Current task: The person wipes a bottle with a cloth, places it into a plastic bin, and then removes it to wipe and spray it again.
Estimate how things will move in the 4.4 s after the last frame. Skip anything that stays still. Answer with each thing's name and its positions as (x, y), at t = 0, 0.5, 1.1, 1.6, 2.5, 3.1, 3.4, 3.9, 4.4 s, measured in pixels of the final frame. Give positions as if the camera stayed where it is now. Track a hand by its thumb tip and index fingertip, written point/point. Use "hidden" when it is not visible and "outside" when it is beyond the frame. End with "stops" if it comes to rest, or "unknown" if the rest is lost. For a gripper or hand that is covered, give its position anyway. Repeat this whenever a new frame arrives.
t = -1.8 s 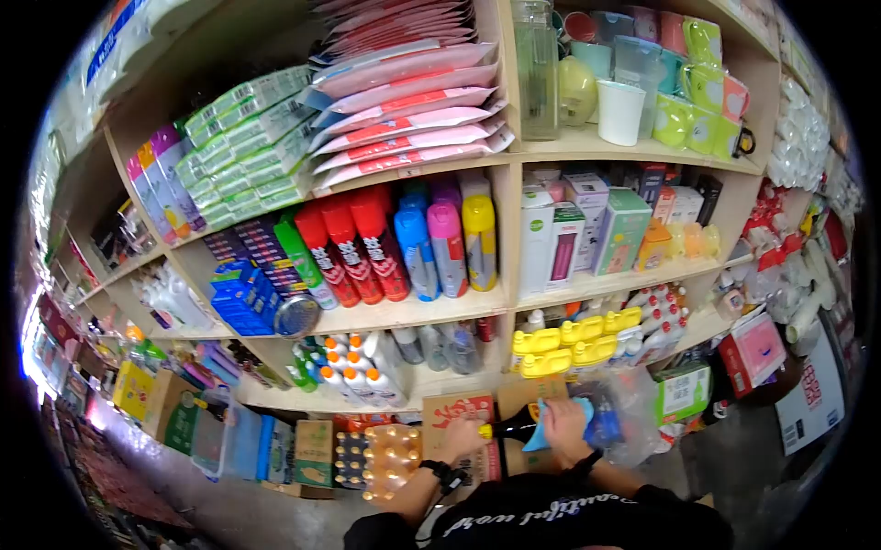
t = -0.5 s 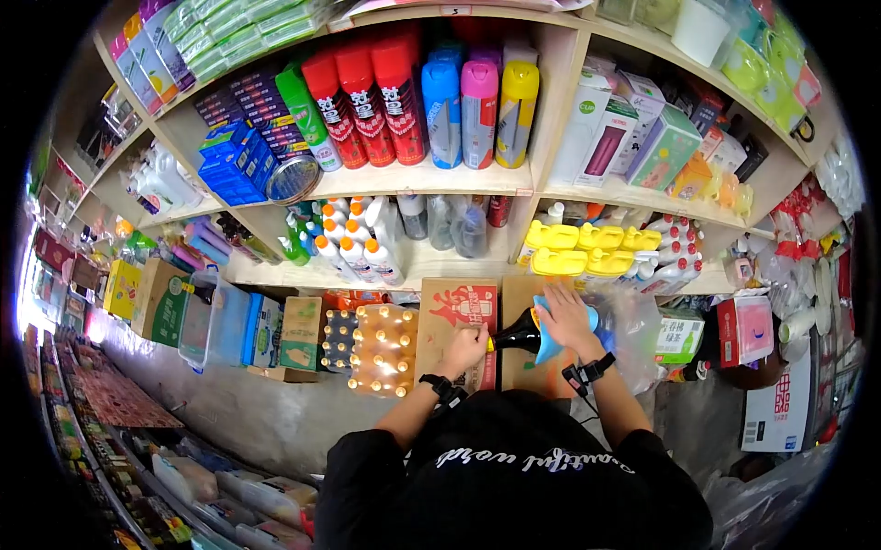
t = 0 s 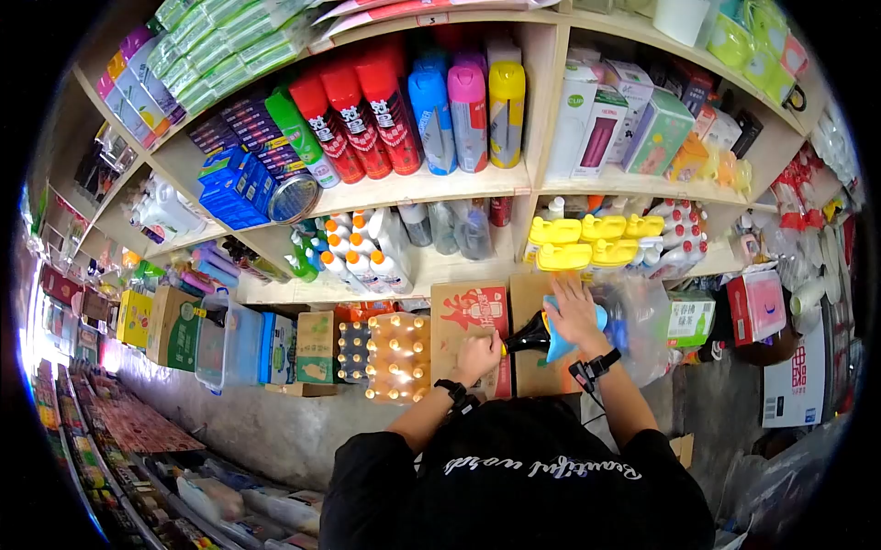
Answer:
left hand: (499, 334)/(490, 349) (498, 337)/(492, 350) (489, 339)/(486, 352) (491, 339)/(488, 351) (476, 330)/(488, 339) (483, 333)/(493, 342) (482, 324)/(490, 339) (463, 306)/(471, 313) (464, 339)/(471, 333)
right hand: (547, 304)/(557, 279) (552, 305)/(558, 300) (551, 305)/(559, 303) (548, 305)/(556, 303) (547, 304)/(556, 303) (538, 312)/(547, 306) (537, 309)/(547, 306) (555, 309)/(561, 280) (583, 339)/(569, 304)

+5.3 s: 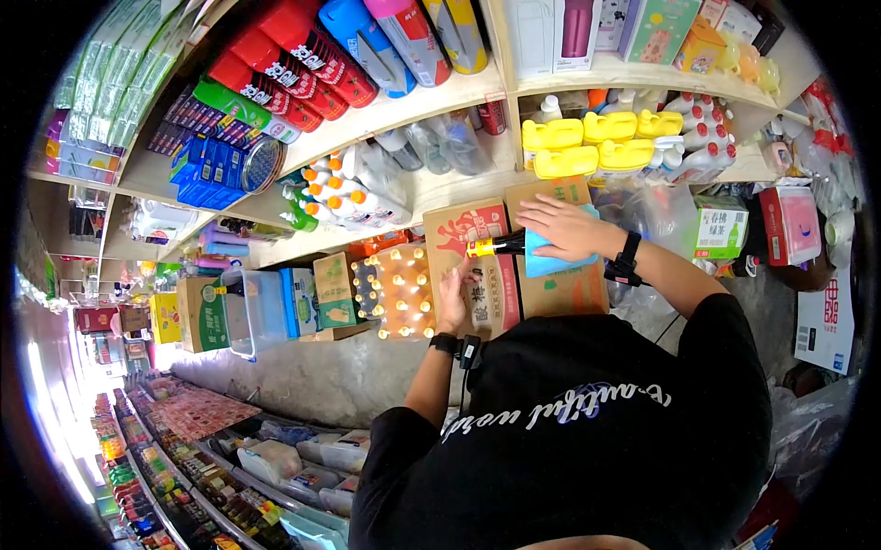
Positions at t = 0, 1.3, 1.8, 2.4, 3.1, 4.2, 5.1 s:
blue cleaning cloth: (555, 246) (546, 247) (540, 244) (529, 238) (521, 238) (510, 245) (498, 243)
right hand: (537, 253)/(521, 218) (525, 254)/(528, 216) (516, 256)/(525, 227) (505, 257)/(514, 231) (497, 260)/(502, 232) (482, 260)/(493, 246) (470, 259)/(481, 248)

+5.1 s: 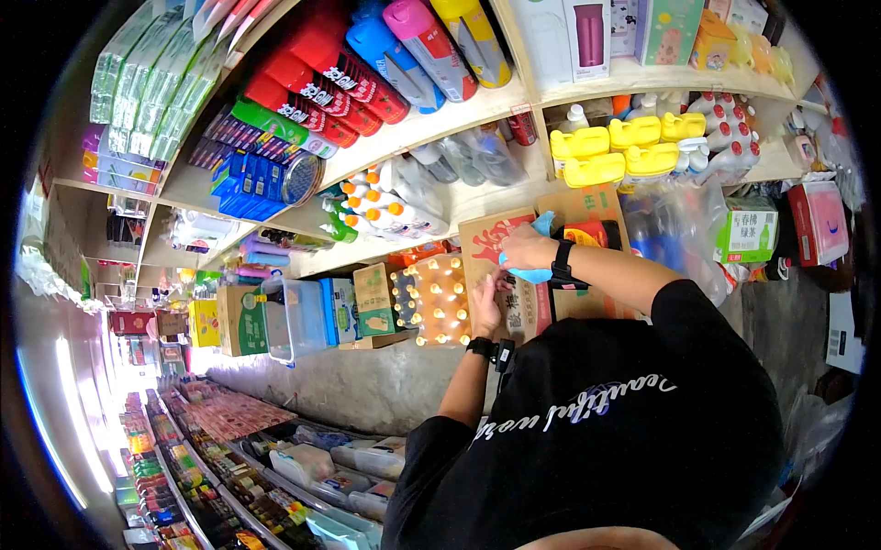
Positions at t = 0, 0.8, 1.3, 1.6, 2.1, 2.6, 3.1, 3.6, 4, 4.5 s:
dark sauce bottle with yellow cap: (567, 239) (565, 253) (565, 253) (562, 252) (564, 251) (570, 251) (571, 267) (568, 281) (574, 297) (580, 295)
blue cleaning cloth: (531, 252) (582, 187) (592, 227) (580, 241) (580, 243) (581, 244) (591, 258) (594, 271) (598, 293) (598, 299)
left hand: (487, 275)/(502, 266) (490, 279)/(510, 269) (489, 278)/(509, 268) (489, 278)/(509, 270) (496, 228)/(513, 252) (513, 230)/(517, 251) (509, 244)/(513, 261) (514, 269)/(515, 278) (536, 292)/(526, 289) (549, 307)/(545, 293)
right hand: (504, 268)/(514, 257) (564, 161)/(588, 169) (582, 211)/(584, 178) (571, 244)/(576, 207) (571, 233)/(587, 223) (575, 235)/(592, 225) (591, 249)/(606, 236) (592, 273)/(603, 242) (582, 274)/(596, 262) (583, 273)/(600, 269)

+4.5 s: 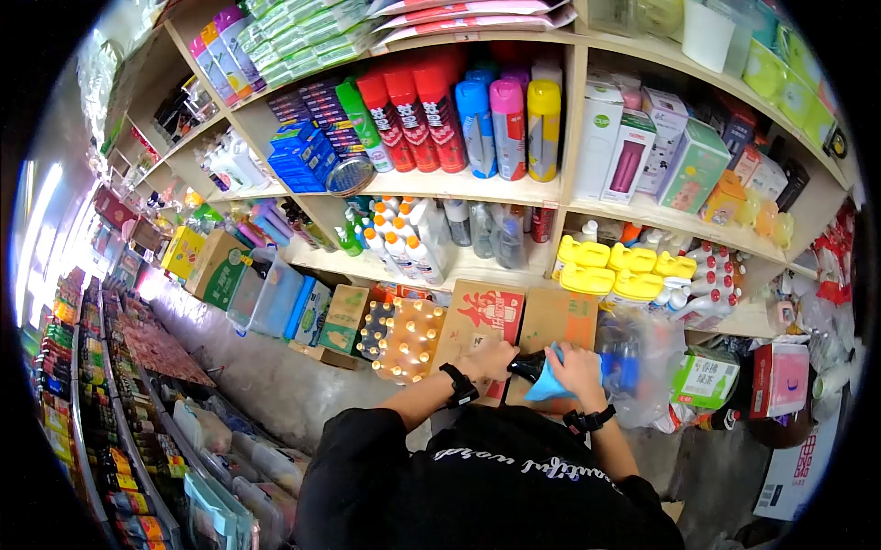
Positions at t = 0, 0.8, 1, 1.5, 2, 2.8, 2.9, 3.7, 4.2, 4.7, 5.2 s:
dark sauce bottle with yellow cap: (540, 368) (545, 346) (546, 343) (548, 342) (542, 342) (538, 341) (540, 339) (534, 339) stops
blue cleaning cloth: (553, 377) (563, 354) (563, 351) (564, 354) (562, 351) (562, 349) (564, 348) (560, 346) (545, 339) stops
left hand: (507, 373)/(508, 361) (519, 357)/(516, 342) (510, 331)/(503, 327) (483, 332)/(488, 346) (484, 333)/(490, 344) (484, 341)/(489, 347) stops
right hand: (549, 351)/(564, 354) (555, 323)/(568, 323) (565, 317)/(575, 316) (568, 316)/(574, 318) (573, 319)/(579, 315) (555, 322)/(565, 304) (555, 321)/(567, 301) (541, 315)/(552, 306) (535, 336)/(546, 300) (537, 351)/(545, 314) (530, 352)/(539, 325)

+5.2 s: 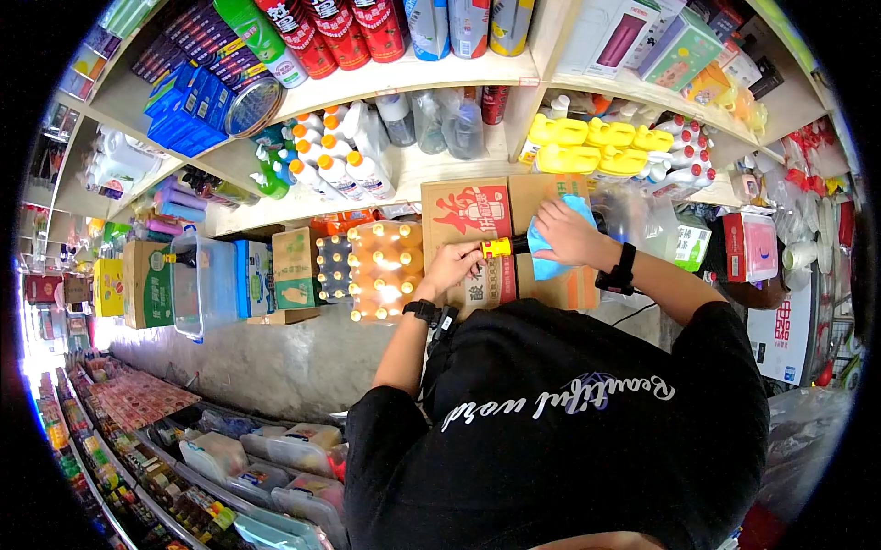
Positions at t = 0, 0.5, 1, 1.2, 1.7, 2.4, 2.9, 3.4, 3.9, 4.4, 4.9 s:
dark sauce bottle with yellow cap: (535, 243) (537, 242) (542, 238) (543, 239) (548, 239) (552, 235) (542, 242) (561, 236) (566, 236) (564, 249) (563, 248)
blue cleaning cloth: (556, 238) (552, 239) (545, 238) (541, 240) (530, 243) (514, 244) (578, 212) (659, 230) (648, 228) (646, 236) (617, 229)
left hand: (480, 253)/(486, 250) (479, 253)/(487, 248) (480, 254)/(485, 247) (479, 254)/(485, 245) (480, 255)/(485, 250) (479, 255)/(486, 254) (481, 257)/(485, 249) (499, 227)/(502, 253) (521, 251)/(506, 250) (510, 256)/(505, 234) (510, 262)/(503, 242)
right hand: (537, 255)/(541, 222) (531, 259)/(536, 229) (520, 259)/(526, 231) (516, 260)/(523, 232) (503, 263)/(506, 229) (493, 267)/(490, 231) (606, 202)/(583, 205) (688, 248)/(672, 222) (683, 234)/(662, 213) (681, 237)/(661, 220) (643, 217)/(622, 211)

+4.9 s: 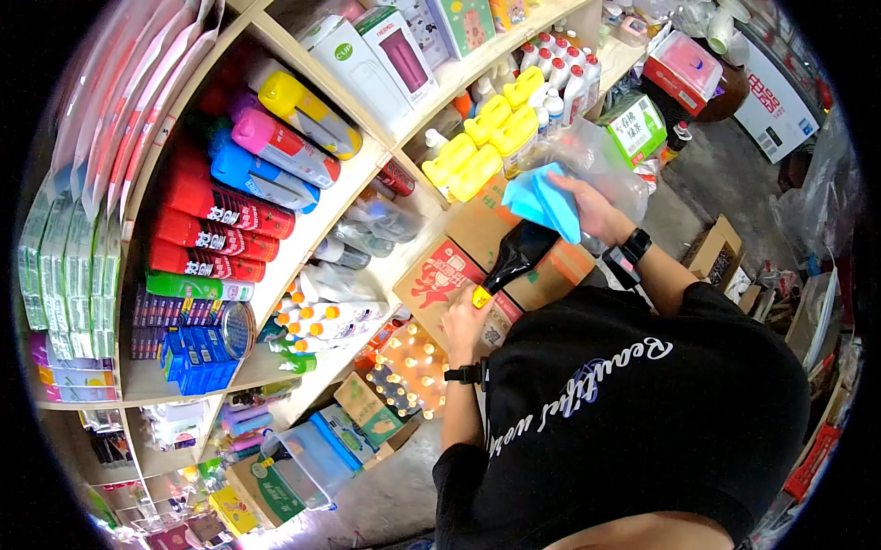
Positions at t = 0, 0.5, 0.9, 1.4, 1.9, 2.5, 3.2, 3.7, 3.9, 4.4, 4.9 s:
blue cleaning cloth: (542, 201) (521, 226) (537, 190) (566, 141) (524, 246) (535, 238) (534, 229) (539, 218) (544, 233) (542, 239) (542, 240)
left hand: (492, 297)/(475, 287) (495, 298)/(477, 288) (498, 297)/(478, 289) (496, 298)/(477, 291) (498, 298)/(478, 289) (498, 298)/(481, 291) (498, 297)/(480, 288) (498, 298)/(480, 290) (497, 297)/(480, 291) (474, 312)/(464, 296) (478, 317)/(475, 301)
right hand: (549, 174)/(534, 183) (529, 240)/(535, 223) (563, 161)/(556, 163) (569, 200)/(566, 186) (548, 260)/(535, 235) (546, 225)/(542, 203) (550, 214)/(546, 191) (551, 185)/(552, 161) (559, 175)/(565, 148) (516, 243)/(518, 228) (513, 245)/(517, 230)

